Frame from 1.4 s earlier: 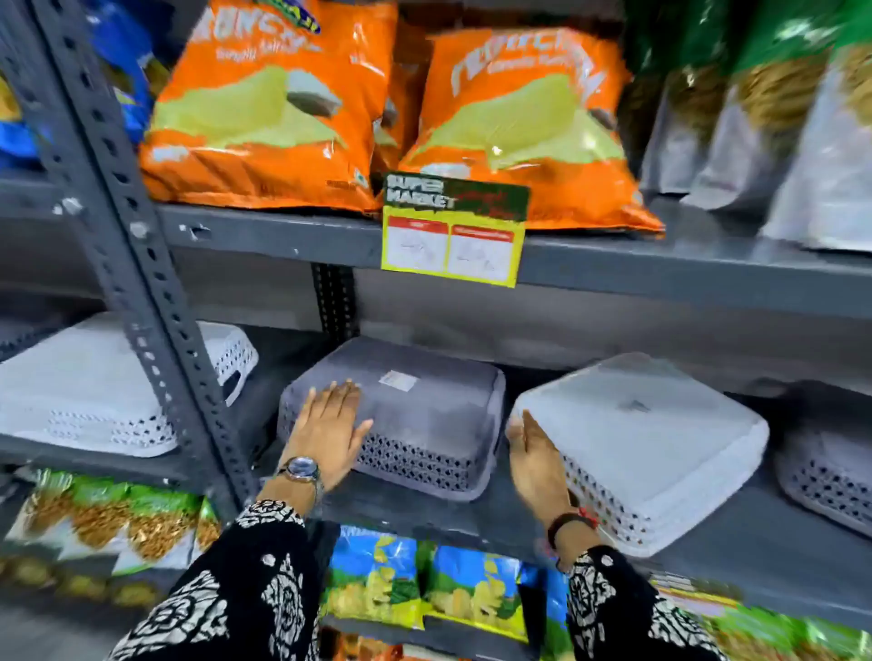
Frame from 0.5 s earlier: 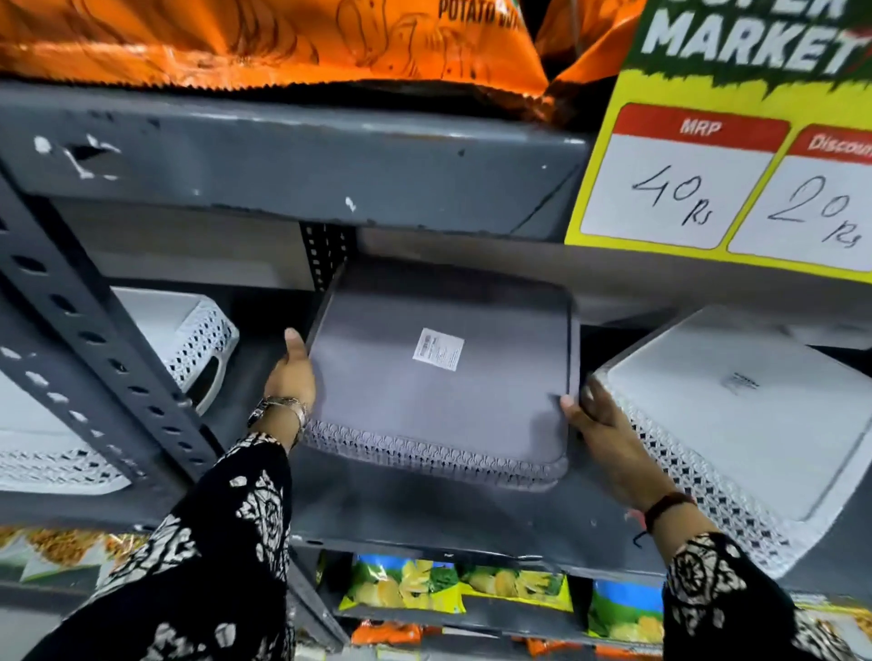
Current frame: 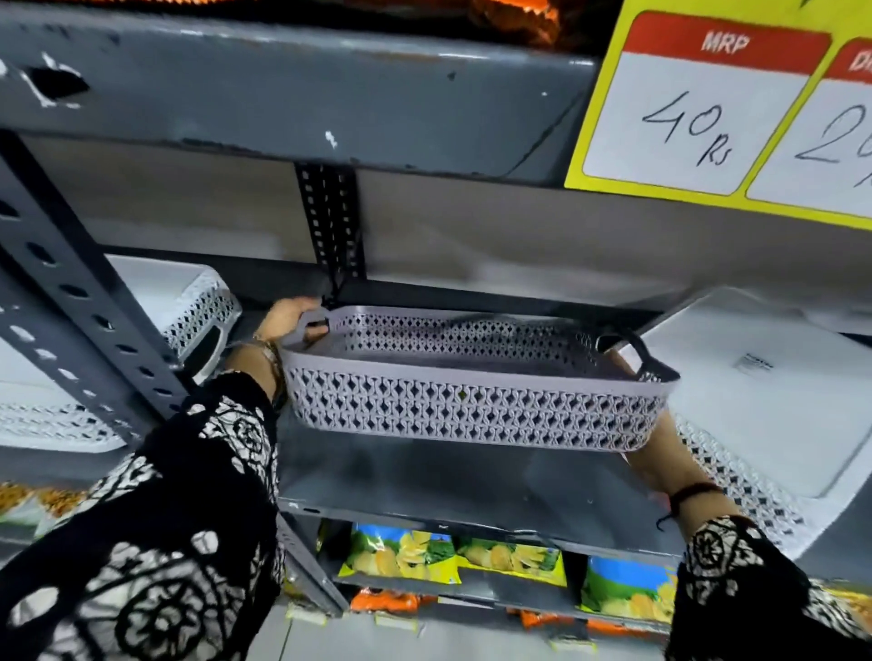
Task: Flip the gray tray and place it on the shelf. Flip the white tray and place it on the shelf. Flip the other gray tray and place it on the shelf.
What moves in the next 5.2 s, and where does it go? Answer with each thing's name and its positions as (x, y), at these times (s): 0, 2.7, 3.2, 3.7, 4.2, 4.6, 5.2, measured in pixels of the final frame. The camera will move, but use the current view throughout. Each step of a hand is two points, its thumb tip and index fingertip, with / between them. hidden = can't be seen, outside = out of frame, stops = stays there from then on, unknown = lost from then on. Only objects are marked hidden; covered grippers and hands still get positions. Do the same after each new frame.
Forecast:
gray perforated plastic tray: (474, 382) (553, 406) stops
white perforated plastic tray: (756, 409) hidden (785, 410) (719, 429) (733, 436) (721, 427) (721, 427)

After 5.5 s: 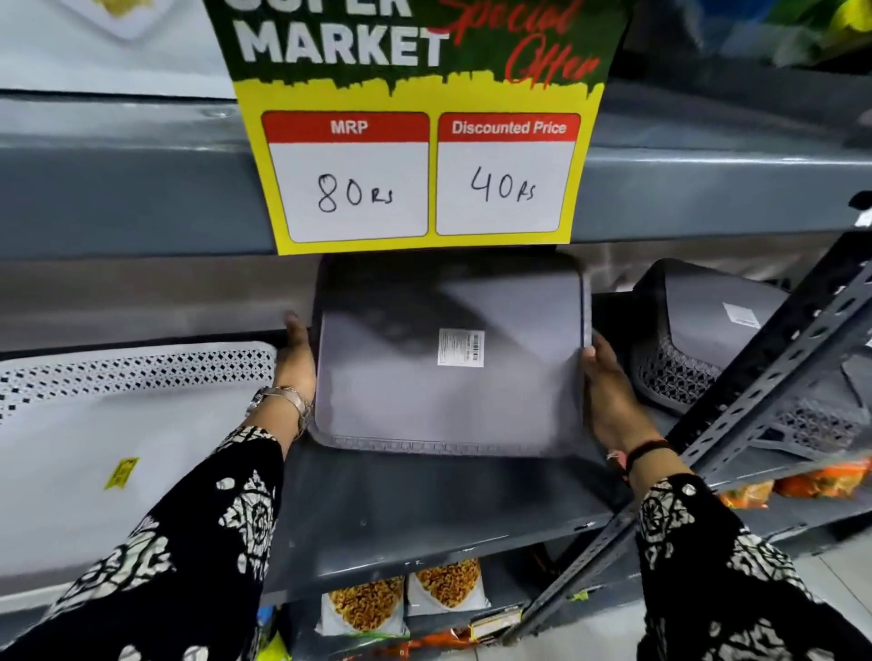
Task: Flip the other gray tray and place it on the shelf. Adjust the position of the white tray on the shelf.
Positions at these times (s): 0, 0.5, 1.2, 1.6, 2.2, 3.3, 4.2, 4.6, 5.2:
white perforated plastic tray: (116, 463) (116, 463) (116, 463) (116, 463) (129, 466) (146, 428) (124, 471) (120, 481) (123, 480)
gray perforated plastic tray: (452, 354) (445, 408) (446, 421) (476, 416) stops
left hand: (282, 300)/(320, 340) (317, 353)/(318, 367) (316, 362)/(295, 345) (56, 448)/(49, 402) outside outside outside outside outside
right hand: (582, 348)/(566, 333) (569, 371)/(553, 379) (531, 369)/(543, 339) (281, 406)/(319, 376) (269, 424)/(284, 384) (269, 391)/(277, 353) (262, 437)/(271, 391) (259, 443)/(271, 398) (267, 445)/(275, 399)

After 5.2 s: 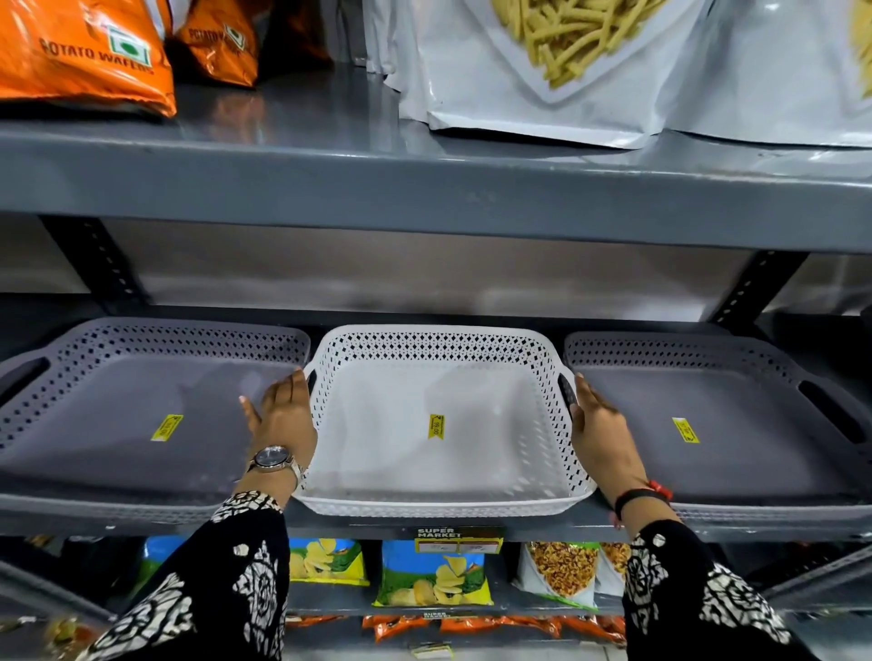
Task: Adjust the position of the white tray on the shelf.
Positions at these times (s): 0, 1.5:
left hand: (286, 419)/(287, 366) (317, 394)/(307, 358)

